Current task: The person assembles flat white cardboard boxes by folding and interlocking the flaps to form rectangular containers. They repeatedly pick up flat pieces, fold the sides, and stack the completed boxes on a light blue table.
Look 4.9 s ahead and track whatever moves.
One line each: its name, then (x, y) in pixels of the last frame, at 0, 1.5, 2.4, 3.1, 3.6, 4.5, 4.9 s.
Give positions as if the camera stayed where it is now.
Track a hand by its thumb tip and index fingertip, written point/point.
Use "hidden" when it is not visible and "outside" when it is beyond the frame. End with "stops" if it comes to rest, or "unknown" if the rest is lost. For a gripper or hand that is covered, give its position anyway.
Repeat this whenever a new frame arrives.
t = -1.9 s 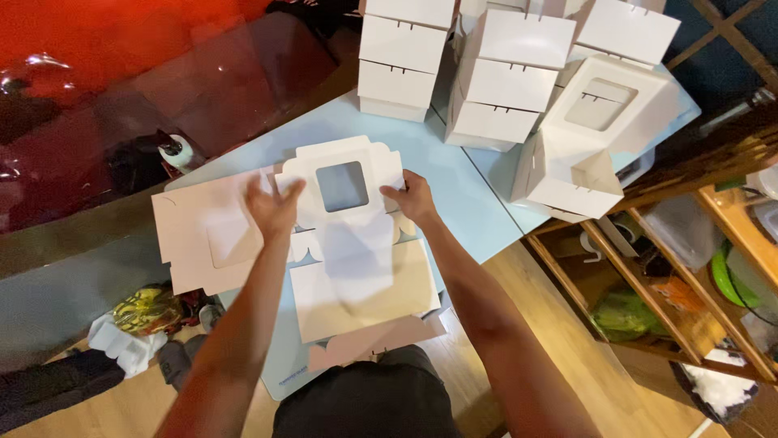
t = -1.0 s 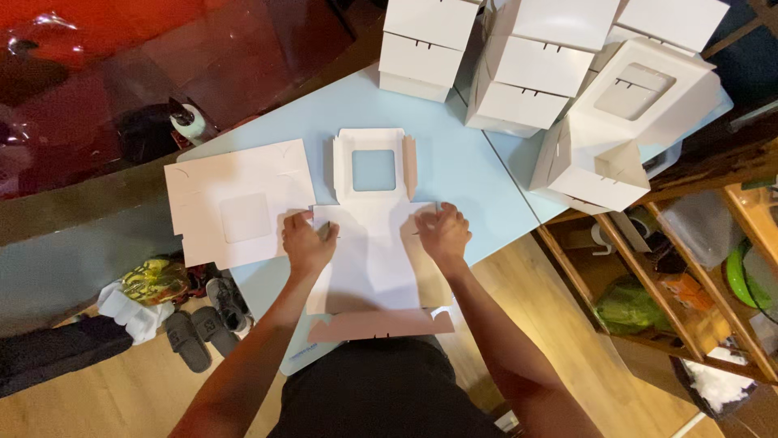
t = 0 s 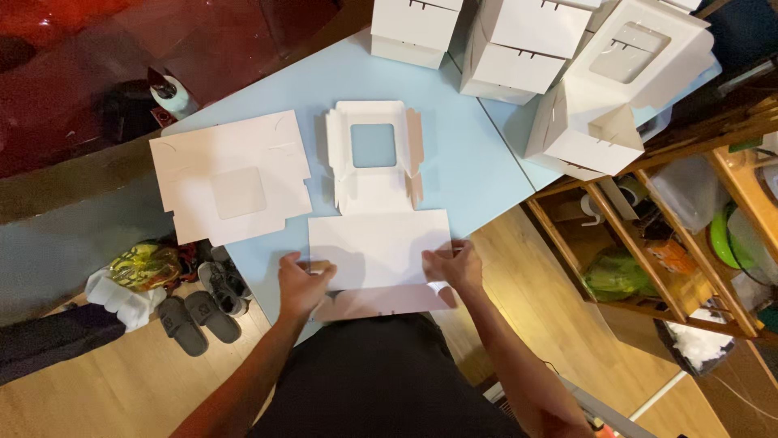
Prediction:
white cardboard box with window lid: (378, 219) (390, 166) (385, 169) (385, 167) (395, 155) stops
left hand: (333, 266)/(301, 255) (352, 262)/(350, 240) (446, 216)/(423, 186) (424, 216)/(422, 216) (398, 223)/(392, 219) (359, 227)/(366, 224) (360, 210)/(360, 207)
right hand: (426, 250)/(450, 245) (418, 264)/(426, 243) (431, 266)/(430, 257) (433, 230)/(430, 225) (430, 192)/(448, 182) (365, 204)/(363, 205) (357, 212)/(356, 217)

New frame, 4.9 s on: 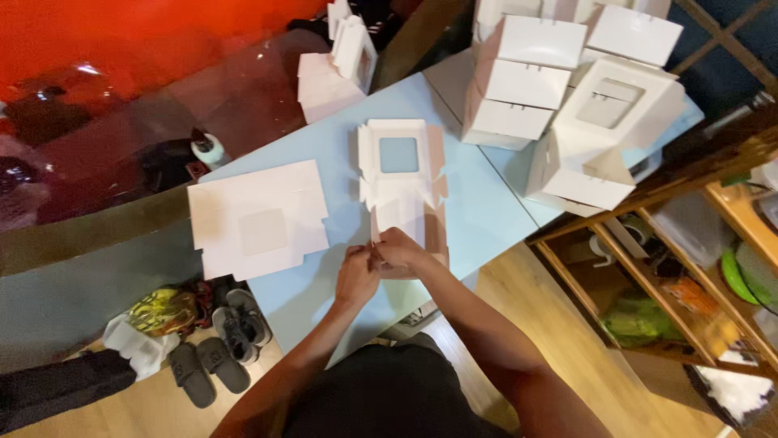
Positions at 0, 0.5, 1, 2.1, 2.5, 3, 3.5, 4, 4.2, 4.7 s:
white cardboard box with window lid: (402, 201) (399, 204) (393, 201) (416, 219) (412, 223) (405, 207) (409, 243) (407, 257) (406, 256) (441, 254)
left hand: (376, 252)/(376, 249) (449, 229)/(432, 234) (425, 228)/(424, 232) (443, 214)/(438, 224) (369, 212)/(366, 208) (366, 204)/(360, 220) (374, 224)/(374, 221) (380, 234)/(370, 233) (379, 238)/(371, 232) (409, 235)/(405, 245)
right hand: (372, 254)/(372, 258) (434, 179)/(452, 181) (435, 203)/(438, 205) (449, 214)/(455, 213) (368, 232)/(383, 218) (374, 229)/(371, 229) (436, 251)/(442, 260) (441, 230)/(439, 231) (437, 248)/(435, 259) (461, 265)/(474, 249)

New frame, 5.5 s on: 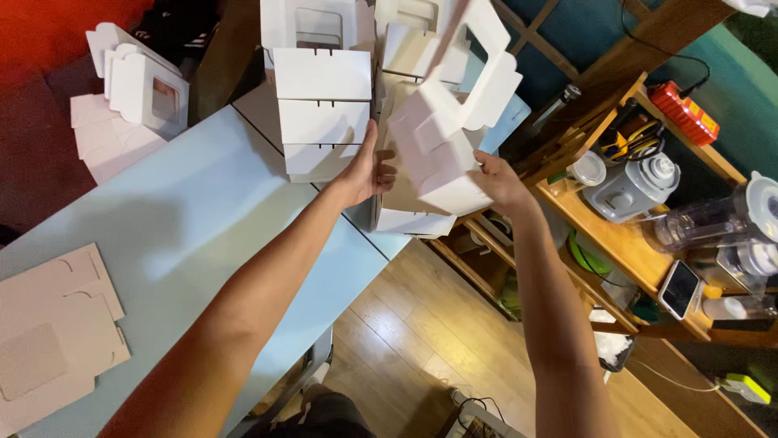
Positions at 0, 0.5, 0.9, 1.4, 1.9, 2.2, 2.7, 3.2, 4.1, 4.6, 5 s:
white cardboard box with window lid: (450, 122) (441, 141) (428, 146) (422, 150) stops
white cardboard box with window lid: (49, 335) (49, 335) (49, 335) (49, 335) (50, 321) (51, 324) (67, 366) (197, 361) (217, 359) (197, 339) (205, 359)
left hand: (377, 125)/(399, 157) (409, 133)/(405, 150) (396, 149)/(373, 156) (358, 217)/(353, 197) (95, 376)/(59, 336) (105, 379)/(67, 346) (20, 342)/(32, 313) (192, 244)/(202, 234) (182, 273)/(192, 246) (171, 240)/(153, 230) (195, 381)/(193, 345)
right hand: (464, 175)/(458, 158) (471, 179)/(465, 173) (465, 170)/(468, 154) (438, 198)/(458, 181) (244, 316)/(248, 301) (174, 357)/(175, 337) (198, 339)/(208, 316) (237, 258)/(251, 234) (227, 285)/(211, 250) (202, 381)/(197, 330) (202, 367)/(200, 321)

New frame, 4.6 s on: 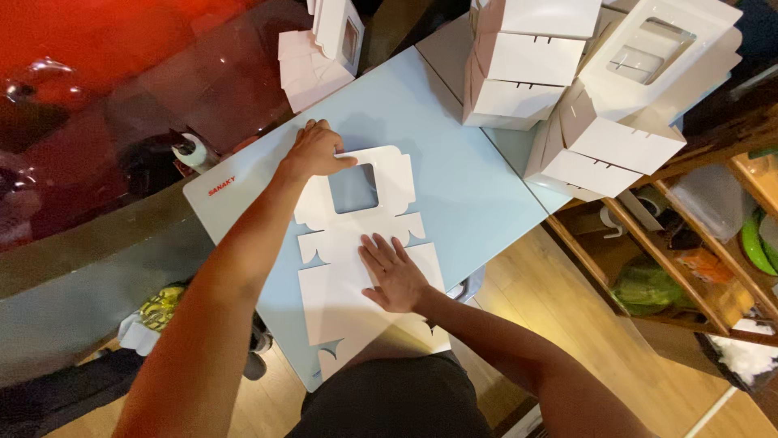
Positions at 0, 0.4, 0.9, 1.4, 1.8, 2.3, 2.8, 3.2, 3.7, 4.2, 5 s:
white cardboard box with window lid: (365, 255) (366, 275) (369, 273) (373, 272) (360, 226) (360, 236) (365, 239) (363, 233) (359, 240) (361, 219) (363, 216)
left hand: (356, 164)/(342, 154) (364, 289)/(363, 259) (333, 214)/(346, 202) (340, 233)/(354, 219) (323, 154)/(311, 123) (309, 181)/(298, 167) (318, 207)/(285, 205) (319, 228)/(312, 224) (318, 265)/(296, 253) (330, 274)/(322, 250) (332, 319)/(335, 332)
right hand: (366, 291)/(365, 247) (362, 281)/(362, 242) (377, 359)/(364, 282) (377, 334)/(363, 304) (372, 302)/(378, 283) (384, 164)/(392, 154) (387, 197)/(418, 175) (399, 212)/(407, 194) (413, 244)/(438, 222) (415, 260)/(424, 239) (431, 286)/(449, 287)

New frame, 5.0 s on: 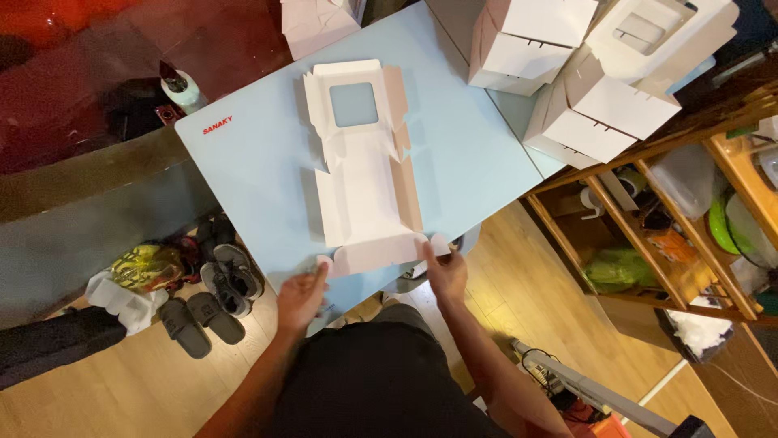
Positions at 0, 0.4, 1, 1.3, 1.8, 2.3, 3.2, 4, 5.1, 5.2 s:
white cardboard box with window lid: (362, 170) (361, 154) (358, 156) (356, 153) (359, 147) (366, 142) (378, 136) stops
left hand: (325, 272)/(326, 287) (343, 259)/(344, 231) (357, 206)/(342, 196) (403, 175)/(396, 178) (401, 182)/(396, 195) (410, 177)/(407, 193) (334, 210)/(324, 199) (343, 207)/(342, 207) (404, 167)/(402, 174) (403, 168)/(402, 174)
right hand: (425, 245)/(441, 249) (397, 248)/(393, 226) (410, 246)/(405, 243) (408, 239)/(403, 232) (403, 214)/(403, 213) (409, 211)/(411, 211) (321, 183)/(341, 183) (345, 197)/(347, 203) (417, 144)/(418, 155) (417, 152)/(418, 163)

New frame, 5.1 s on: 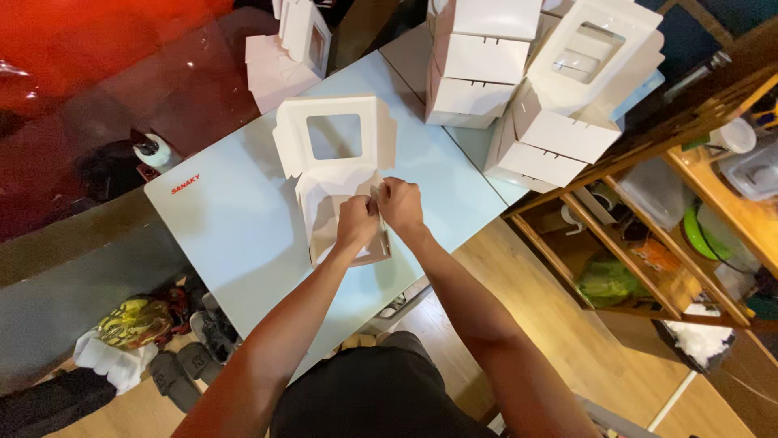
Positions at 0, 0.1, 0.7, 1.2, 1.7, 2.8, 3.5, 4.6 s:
white cardboard box with window lid: (340, 180) (340, 183) (349, 211) (354, 199) (358, 184) (357, 211) (360, 254) (444, 172)
left hand: (373, 205)/(372, 212) (373, 207)/(372, 212) (305, 210)/(291, 217) (307, 178)/(308, 193) (312, 174)/(312, 186) (316, 190)/(315, 180) (324, 237)/(326, 257) (410, 156)/(409, 161)
right hand: (383, 183)/(385, 193) (384, 190)/(387, 201) (343, 236)/(362, 225) (318, 219)/(324, 220) (328, 218)/(329, 224) (396, 199)/(417, 184) (386, 226)/(394, 243) (490, 246)/(495, 204)

